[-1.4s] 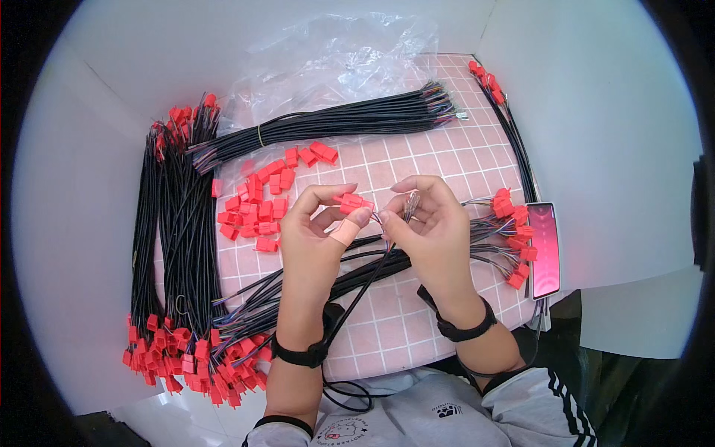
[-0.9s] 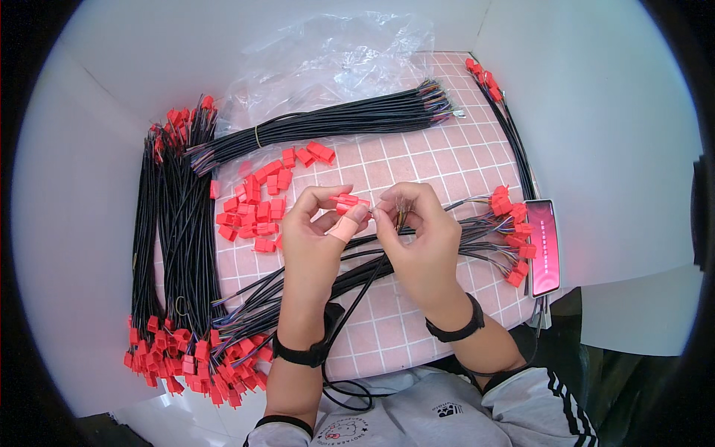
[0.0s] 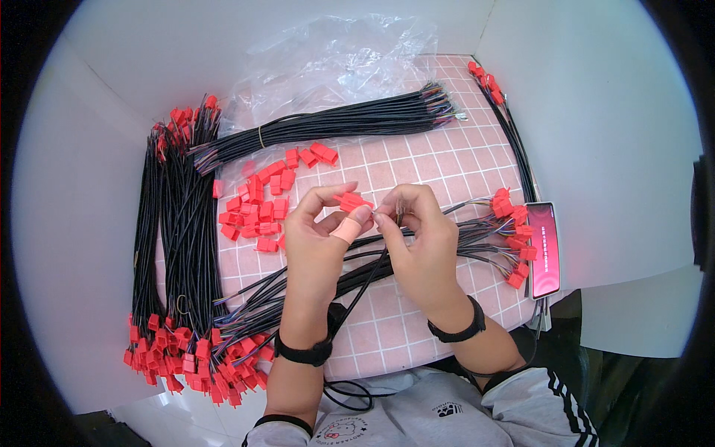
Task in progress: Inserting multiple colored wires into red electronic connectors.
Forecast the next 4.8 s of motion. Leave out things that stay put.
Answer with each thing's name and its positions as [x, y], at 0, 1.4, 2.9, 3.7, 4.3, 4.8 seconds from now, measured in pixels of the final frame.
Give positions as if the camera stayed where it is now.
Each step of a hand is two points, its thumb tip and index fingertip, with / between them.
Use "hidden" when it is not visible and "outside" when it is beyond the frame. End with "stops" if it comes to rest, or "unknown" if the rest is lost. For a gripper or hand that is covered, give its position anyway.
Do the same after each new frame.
red plastic connector: [354, 202] [344, 200] [347, 201] [348, 202] [353, 203] [340, 195]
left hand: [367, 208]/[356, 187] [347, 200]/[343, 180] [353, 201]/[349, 183] [356, 207]/[351, 186] [360, 212]/[354, 183] [337, 198]/[337, 175]
right hand: [382, 217]/[389, 199] [385, 219]/[396, 178] [381, 217]/[393, 188] [379, 219]/[392, 194] [377, 221]/[391, 193] [385, 206]/[400, 174]

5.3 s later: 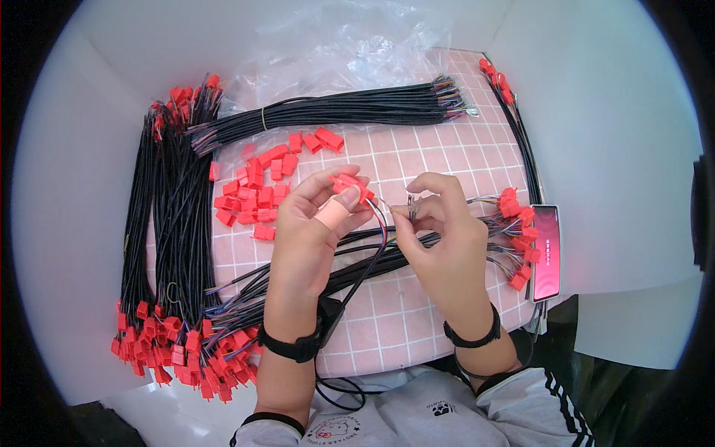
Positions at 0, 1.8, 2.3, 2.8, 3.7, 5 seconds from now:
left hand: [353, 187]/[352, 168] [364, 196]/[359, 174] [363, 193]/[355, 169] [374, 202]/[366, 173] [371, 200]/[367, 170] [358, 187]/[356, 165]
right hand: [401, 218]/[415, 186] [394, 217]/[408, 186] [389, 212]/[406, 177] [388, 214]/[402, 182] [394, 211]/[409, 177] [408, 202]/[428, 159]

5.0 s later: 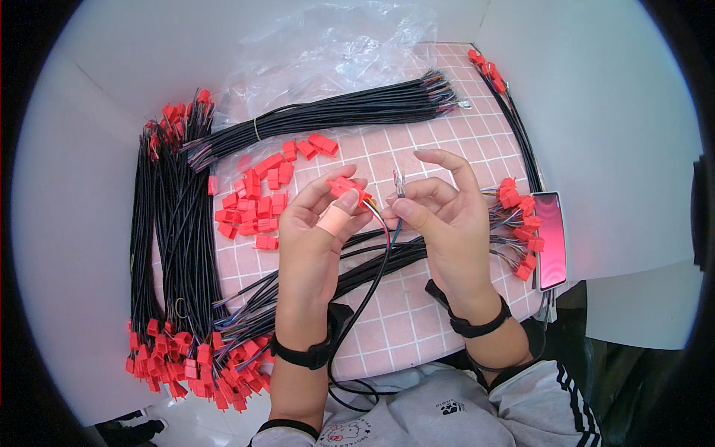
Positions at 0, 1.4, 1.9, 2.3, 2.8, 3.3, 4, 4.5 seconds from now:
left hand: [352, 191]/[349, 169] [346, 194]/[344, 171] [362, 199]/[353, 173] [370, 205]/[358, 177] [373, 203]/[361, 180] [370, 202]/[359, 180] [365, 203]/[353, 172] [349, 192]/[343, 167]
right hand: [403, 203]/[420, 157] [393, 216]/[414, 166] [389, 213]/[409, 162] [389, 211]/[405, 166] [390, 209]/[405, 164] [389, 209]/[404, 170] [385, 215]/[397, 173] [396, 203]/[408, 165]

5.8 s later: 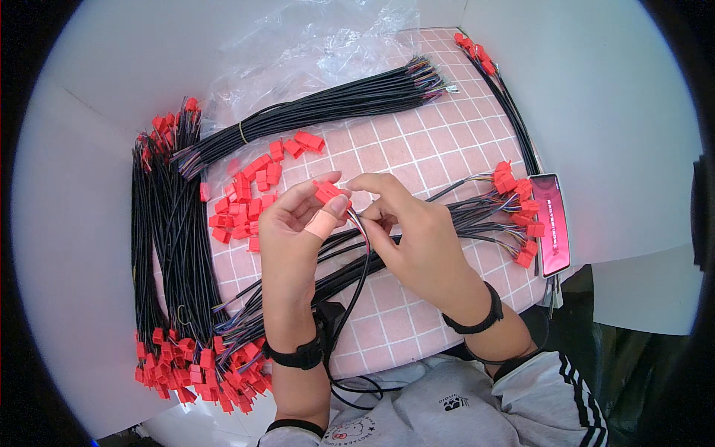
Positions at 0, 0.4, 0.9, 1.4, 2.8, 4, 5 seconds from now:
red plastic connector: [332, 196] [338, 198] [329, 195] [318, 188] [332, 195] [327, 197] [338, 192]
left hand: [340, 198]/[335, 175] [347, 206]/[340, 171] [336, 202]/[328, 169] [327, 190]/[318, 166] [349, 201]/[338, 181] [348, 195]/[329, 189] [348, 195]/[338, 171]
right hand: [369, 218]/[359, 185] [369, 214]/[369, 175] [363, 219]/[360, 173] [376, 197]/[386, 156] [370, 218]/[377, 184] [363, 215]/[371, 184] [373, 208]/[378, 173]

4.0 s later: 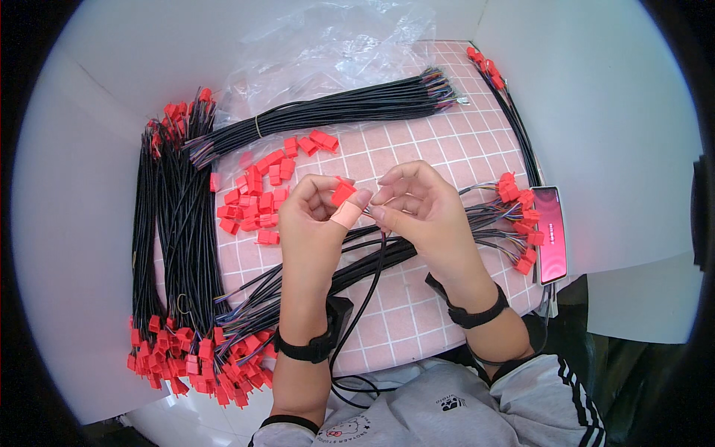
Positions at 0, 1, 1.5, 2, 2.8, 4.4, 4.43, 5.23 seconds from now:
red plastic connector: [343, 193] [354, 188] [357, 190] [355, 188] [353, 189] [373, 163] [400, 134] [530, 171]
black cable with colored wires: [359, 314] [356, 315] [354, 314] [360, 313] [355, 312] [344, 308] [349, 300] [371, 219]
left hand: [364, 192]/[345, 185] [364, 192]/[355, 169] [366, 196]/[354, 170] [363, 193]/[354, 170] [361, 192]/[354, 173] [389, 216]/[379, 150] [391, 220]/[375, 147] [234, 324]/[248, 297]
right hand: [378, 212]/[385, 183] [387, 206]/[396, 172] [389, 204]/[396, 174] [389, 203]/[390, 181] [388, 204]/[384, 175] [384, 207]/[374, 174] [411, 185]/[406, 151] [517, 180]/[525, 159]

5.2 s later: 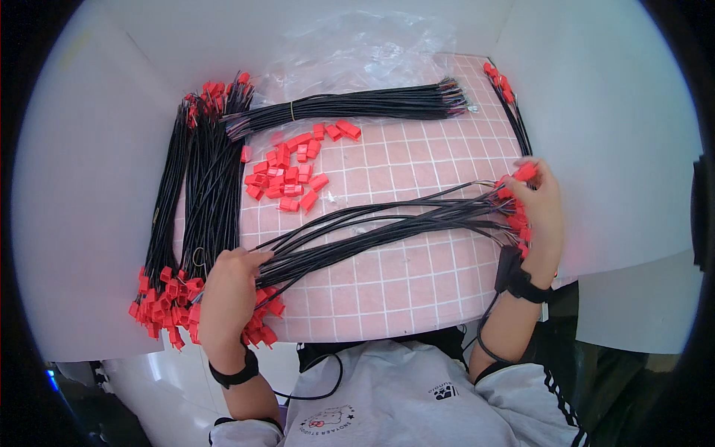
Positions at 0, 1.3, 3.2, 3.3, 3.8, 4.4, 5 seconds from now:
black cable with colored wires: hidden [326, 96] [325, 272] [322, 267] [317, 249] [355, 252] [342, 234]
red plastic connector: [333, 132] [333, 132] [333, 132] [333, 132] [336, 121] [366, 112] [367, 145]
left hand: [248, 275]/[265, 252] [300, 145]/[298, 106] [282, 130]/[298, 121] [276, 130]/[289, 119] [297, 127]/[316, 110] [374, 126]/[382, 109] [376, 159]/[379, 154]
right hand: [513, 179]/[522, 162] [410, 75]/[410, 71] [321, 119]/[318, 116] [326, 120]/[322, 115] [344, 128]/[343, 122] [381, 125]/[372, 103] [427, 136]/[407, 129]

